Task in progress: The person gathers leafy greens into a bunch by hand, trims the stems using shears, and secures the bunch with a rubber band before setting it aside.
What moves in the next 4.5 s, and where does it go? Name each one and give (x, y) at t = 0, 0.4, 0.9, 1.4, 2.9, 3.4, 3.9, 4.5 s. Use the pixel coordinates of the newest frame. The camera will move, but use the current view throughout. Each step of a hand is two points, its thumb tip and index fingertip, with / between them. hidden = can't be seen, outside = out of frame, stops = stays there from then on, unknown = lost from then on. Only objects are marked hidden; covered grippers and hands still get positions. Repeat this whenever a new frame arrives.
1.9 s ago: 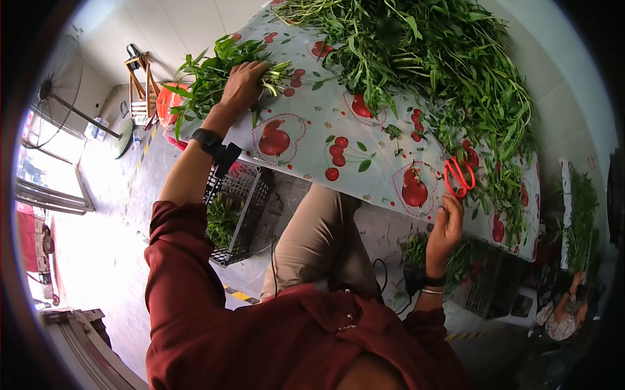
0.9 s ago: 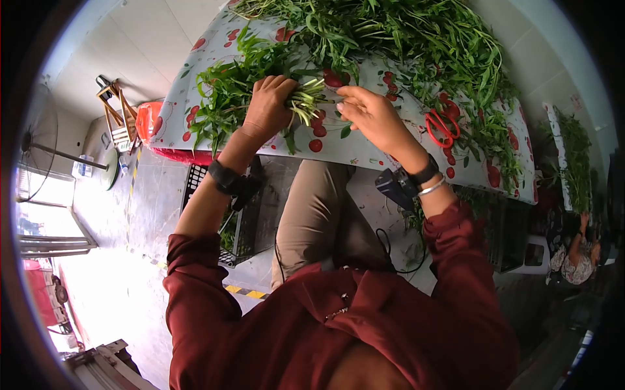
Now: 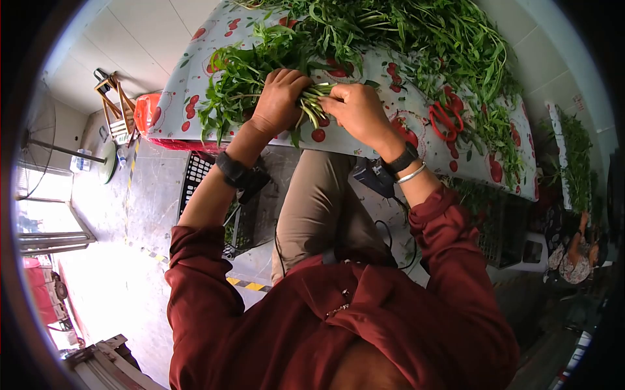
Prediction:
bunch of trimmed leafy greens: (260, 86) (260, 87) (261, 87) (264, 87) (256, 91) (224, 63) (208, 53) (211, 49)
left hand: (308, 100)/(311, 82) (309, 101)/(310, 82) (312, 102)/(311, 84) (308, 102)/(313, 84) (310, 104)/(312, 88) (263, 73)/(275, 59) (241, 66)/(243, 44) (237, 81)/(246, 40)
right hand: (322, 101)/(330, 106) (340, 95)/(343, 106) (331, 97)/(332, 98) (328, 99)/(327, 103) (338, 101)/(339, 101) (415, 136)/(413, 130) stops

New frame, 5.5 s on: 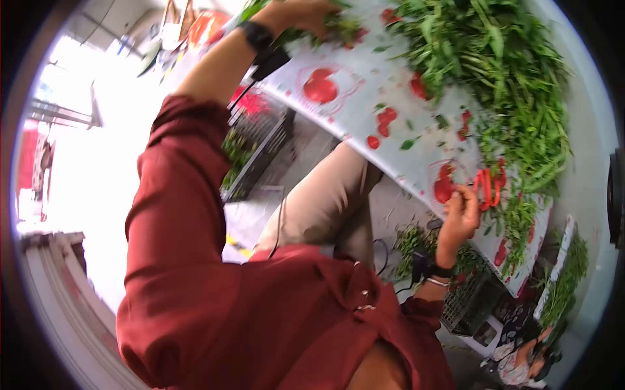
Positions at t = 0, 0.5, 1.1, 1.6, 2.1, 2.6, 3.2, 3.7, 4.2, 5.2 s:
bunch of trimmed leafy greens: (305, 21) (301, 16) (297, 9) stops
handful of loose leafy greens: hidden hidden hidden hidden hidden hidden hidden outside outside (509, 90)

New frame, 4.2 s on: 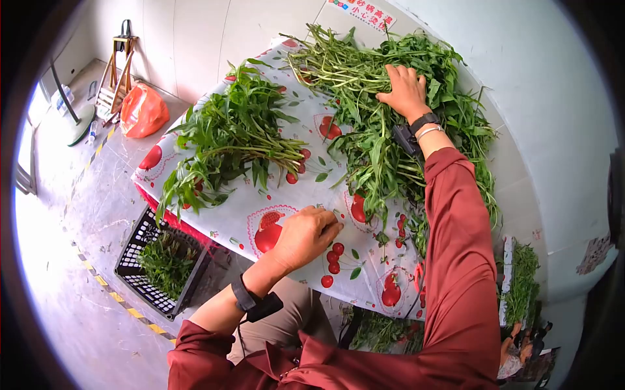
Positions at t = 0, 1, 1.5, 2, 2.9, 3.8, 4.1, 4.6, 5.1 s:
handful of loose leafy greens: (391, 97) (442, 191) (448, 239) (441, 240) (446, 240) hidden hidden hidden hidden
handful of long-stemmed greens: hidden hidden hidden hidden (378, 72) (378, 72) (382, 80) (409, 89) (417, 112)
right hand: (380, 100)/(388, 68) (436, 208)/(442, 199) (444, 259)/(448, 255) (434, 271)/(442, 253) (464, 198)/(467, 182) (402, 86)/(390, 55) (403, 89)/(401, 80) (425, 108)/(431, 92) (434, 135)/(432, 116)

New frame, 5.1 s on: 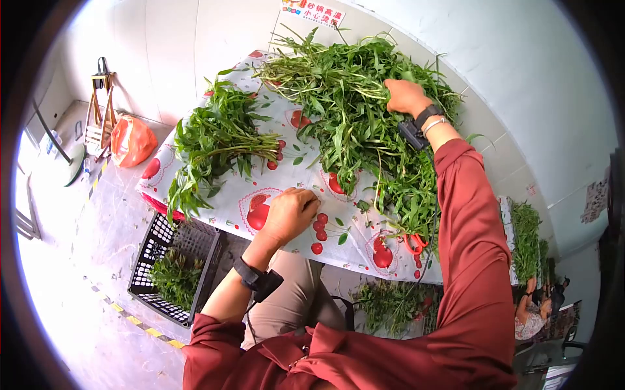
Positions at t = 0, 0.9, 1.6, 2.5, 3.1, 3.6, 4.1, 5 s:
red-handled shears: (413, 241) (413, 241) (413, 241) (414, 241) (421, 249) (442, 279) (428, 270) (415, 259)
handful of long-stemmed greens: (373, 90) (433, 150) (432, 197) stops
right hand: (391, 106)/(387, 90) (449, 166)/(442, 146) (448, 218)/(452, 192) (421, 247)/(422, 239) (427, 259)/(429, 253) (446, 285)/(451, 282) (437, 277)/(441, 271) (423, 171)/(426, 166)

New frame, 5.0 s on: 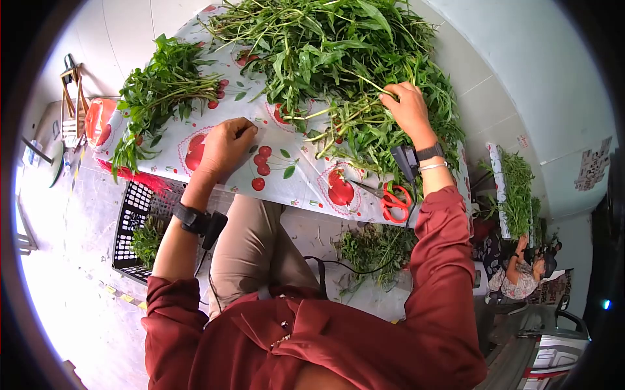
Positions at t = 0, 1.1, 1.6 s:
single long leafy stalk: (379, 88) (385, 145) (433, 130)
left hand: (253, 130)/(248, 131) (349, 140)/(352, 136) (313, 115)/(311, 113)
right hand: (384, 94)/(388, 90) (395, 155)/(398, 147) (443, 157)/(446, 150)

